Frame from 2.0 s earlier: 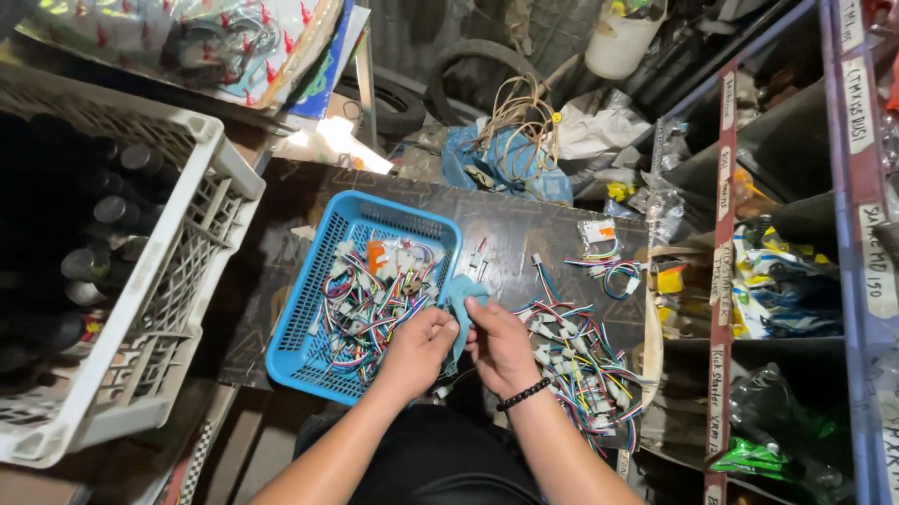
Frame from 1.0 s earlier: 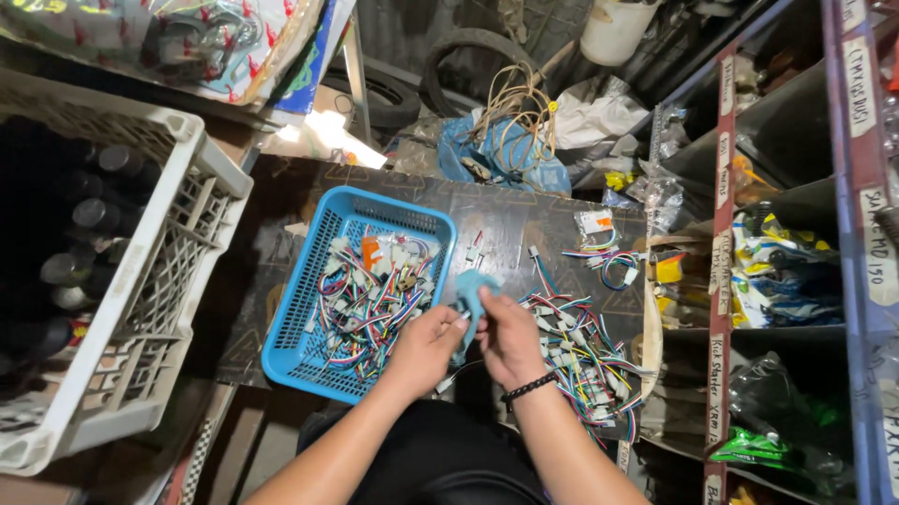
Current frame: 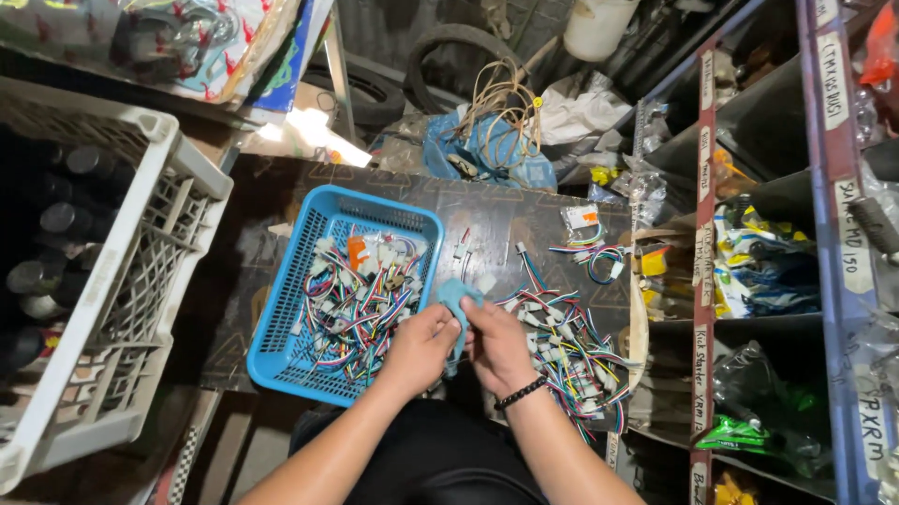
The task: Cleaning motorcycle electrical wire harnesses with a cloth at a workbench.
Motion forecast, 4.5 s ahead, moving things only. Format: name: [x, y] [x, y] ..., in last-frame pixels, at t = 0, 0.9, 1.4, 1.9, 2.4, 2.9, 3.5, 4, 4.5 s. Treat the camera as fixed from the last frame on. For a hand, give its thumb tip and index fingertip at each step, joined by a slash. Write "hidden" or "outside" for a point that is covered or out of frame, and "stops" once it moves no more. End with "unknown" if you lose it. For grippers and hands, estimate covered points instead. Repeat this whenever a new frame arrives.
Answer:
light blue cloth: [455, 306] [469, 307] [448, 322] [444, 320] [423, 311] [400, 307] [394, 310] [478, 315] [550, 349]
wire harness with white connectors: [445, 346] [450, 336] [441, 337] [431, 348] [421, 359] [409, 342] [402, 344] [472, 341] [520, 345]
left hand: [456, 327]/[460, 337] [459, 336]/[462, 342] [450, 334]/[452, 342] [444, 335]/[447, 347] [420, 342]/[419, 348] [405, 343]/[397, 345] [397, 339]/[383, 360] [481, 345]/[469, 347] [541, 350]/[537, 345]
right hand: [465, 294]/[471, 310] [492, 276]/[486, 297] [463, 301]/[461, 316] [461, 299]/[462, 316] [437, 297]/[442, 307] [410, 312]/[417, 329] [398, 311]/[397, 321] [495, 323]/[497, 334] [566, 334]/[572, 346]

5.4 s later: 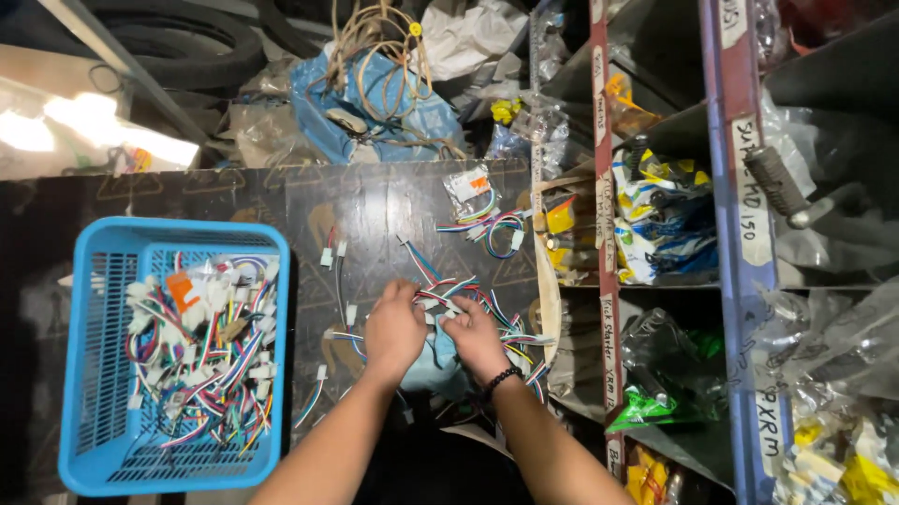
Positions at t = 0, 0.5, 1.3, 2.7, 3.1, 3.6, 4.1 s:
light blue cloth: [437, 361] [439, 364] [376, 374] [322, 405] [350, 392] [328, 388] [313, 424]
short wire harness with white plugs: hidden [439, 307] [351, 348] [297, 390] [271, 383] [292, 388] [285, 378]
left hand: [420, 309]/[418, 294] [427, 309]/[422, 309] [339, 367]/[343, 364] [287, 383]/[302, 389] [263, 386]/[286, 392] [293, 400]/[308, 393] [271, 387]/[299, 390]
right hand: [444, 321]/[456, 301] [446, 319]/[454, 300] [375, 327]/[375, 320] [316, 347]/[310, 352] [371, 324]/[353, 337] [322, 354]/[311, 356] [312, 366]/[298, 348]

